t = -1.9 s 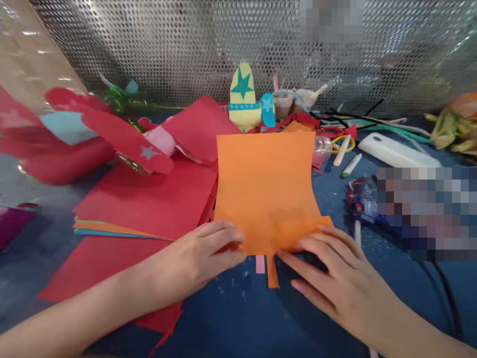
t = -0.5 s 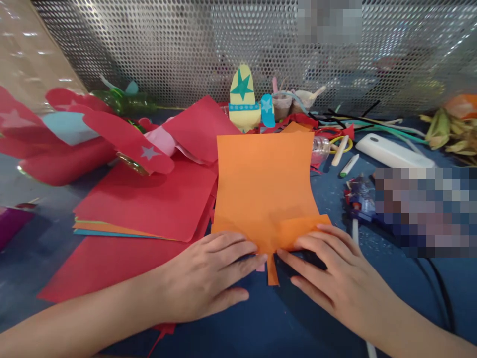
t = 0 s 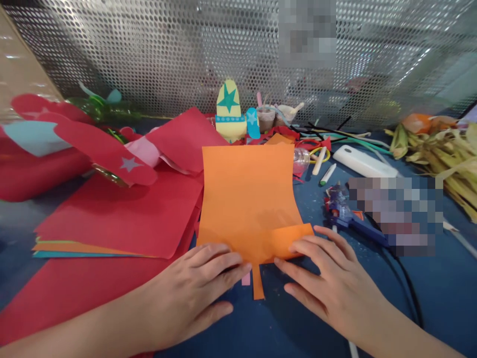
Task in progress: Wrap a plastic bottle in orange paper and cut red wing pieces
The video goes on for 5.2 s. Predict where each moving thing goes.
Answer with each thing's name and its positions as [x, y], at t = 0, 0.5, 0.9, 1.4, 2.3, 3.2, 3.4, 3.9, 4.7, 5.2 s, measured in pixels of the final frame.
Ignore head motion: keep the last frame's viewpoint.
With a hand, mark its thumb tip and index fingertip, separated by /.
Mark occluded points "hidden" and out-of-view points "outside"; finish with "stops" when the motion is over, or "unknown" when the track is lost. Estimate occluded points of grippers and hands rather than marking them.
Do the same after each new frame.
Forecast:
left hand: [229, 296]/[250, 272] [225, 292]/[253, 271] [225, 296]/[250, 272] [230, 291]/[252, 270] [228, 289]/[253, 267] [228, 294]/[250, 265] [228, 292]/[250, 265] [227, 293]/[249, 266] [231, 298]/[255, 271] [215, 280]/[234, 271]
right hand: [284, 277]/[276, 264] [298, 270]/[294, 262] [311, 258]/[311, 268] [328, 228]/[329, 227] [302, 247]/[307, 232] [313, 250]/[304, 230] [315, 250]/[304, 231] [325, 250]/[304, 232] [293, 251]/[297, 233] [304, 249]/[299, 230]

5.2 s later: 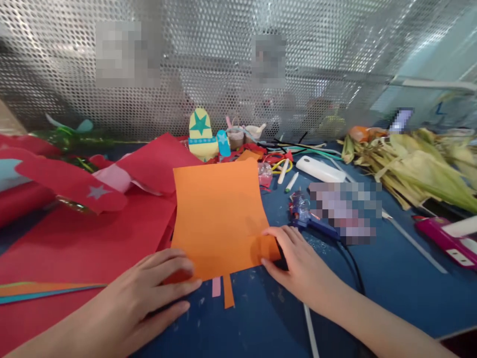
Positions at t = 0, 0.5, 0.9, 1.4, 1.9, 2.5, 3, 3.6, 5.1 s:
left hand: [184, 299]/[204, 287] [165, 276]/[156, 297] [173, 285]/[178, 263] [176, 285]/[171, 265] [174, 277]/[173, 260] [176, 273]/[174, 258] [176, 285]/[173, 264] [178, 282]/[174, 264] [186, 267]/[193, 270]
right hand: [270, 255]/[264, 238] [269, 256]/[263, 243] [267, 265]/[265, 245] [267, 268]/[264, 240] [272, 243]/[266, 237] [275, 243]/[270, 238] [278, 263]/[269, 248] [281, 265]/[271, 251] [258, 268]/[249, 263]

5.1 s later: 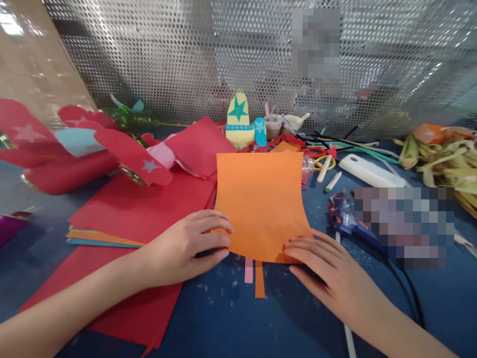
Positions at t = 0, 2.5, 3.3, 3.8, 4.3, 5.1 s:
orange paper sheet: [262, 207] [264, 233] [277, 216] [262, 221] [252, 216] [249, 207]
right hand: [295, 262]/[285, 255] [308, 204]/[302, 205] [331, 197]/[322, 175] [338, 186]/[325, 176] [313, 192]/[314, 185] [335, 173]/[331, 188]

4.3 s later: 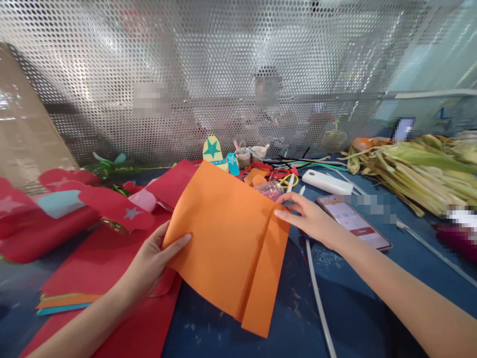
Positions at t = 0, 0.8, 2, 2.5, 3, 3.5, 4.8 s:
orange paper sheet: [230, 244] [225, 236] [241, 231] [239, 229] [235, 225] [235, 226] [242, 233]
left hand: [196, 234]/[192, 220] [189, 229]/[185, 217] [209, 271]/[215, 239] [215, 291]/[215, 264] [213, 287]/[210, 273] [211, 280]/[217, 261] [212, 284]/[223, 270]
right hand: [275, 212]/[278, 205] [283, 195]/[288, 206] [270, 242]/[275, 245] [278, 244]/[276, 217] [270, 246]/[263, 222] [269, 247]/[275, 246] [277, 222]/[273, 216]

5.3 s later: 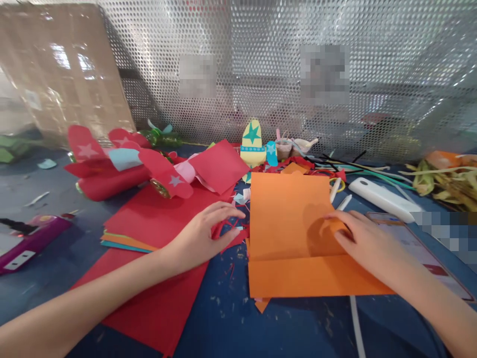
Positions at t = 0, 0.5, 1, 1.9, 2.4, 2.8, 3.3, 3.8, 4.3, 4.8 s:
orange paper sheet: [297, 236] [308, 232] [306, 235] [317, 243] [285, 250] [295, 257] [298, 261] [281, 267] [276, 268] [289, 267]
clear plastic bottle: [317, 191] [317, 191] [317, 191] [261, 198] [229, 203] [231, 205] [238, 207] [235, 195] [236, 199] [237, 204]
left hand: [236, 227]/[243, 219] [267, 205]/[267, 166] [275, 190]/[269, 173] [284, 242]/[291, 185] [234, 214]/[242, 165] [234, 220]/[248, 178] [239, 229]/[254, 188] [250, 204]/[255, 176] [244, 205]/[255, 195] [252, 202]/[260, 189]
right hand: [337, 229]/[324, 219] [350, 226]/[337, 218] [344, 221]/[335, 206] [342, 214]/[338, 207] [320, 221]/[314, 215] [318, 214]/[327, 189] [328, 216]/[319, 198] [317, 223]/[310, 198] [306, 221]/[307, 196] [316, 215]/[314, 194]

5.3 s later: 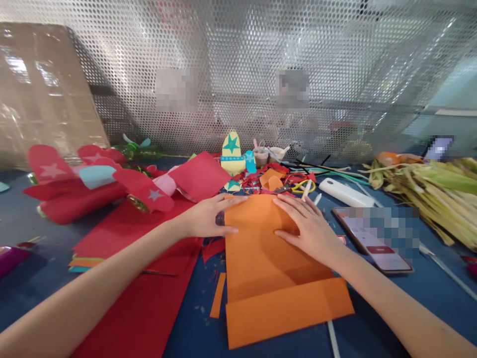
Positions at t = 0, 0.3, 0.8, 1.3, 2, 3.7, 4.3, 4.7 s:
orange paper sheet: [272, 268] [268, 260] [267, 246] [280, 203] [318, 208] [309, 229] [270, 192] [272, 200]
clear plastic bottle: [221, 217] [222, 219] [219, 214] [218, 212] [223, 212] [196, 211] [187, 198] [198, 205]
left hand: [238, 230]/[246, 198] [236, 232]/[245, 198] [235, 227]/[242, 195] [245, 230]/[251, 192] [260, 249]/[269, 212] [239, 222]/[258, 236] [220, 198]/[242, 202] [222, 206]/[248, 207]
right hand: [278, 226]/[272, 200] [274, 227]/[271, 198] [281, 219]/[284, 190] [304, 201]/[335, 186] [340, 199]/[311, 190] [347, 192]/[324, 200] [344, 185]/[312, 177] [302, 200]/[311, 181]

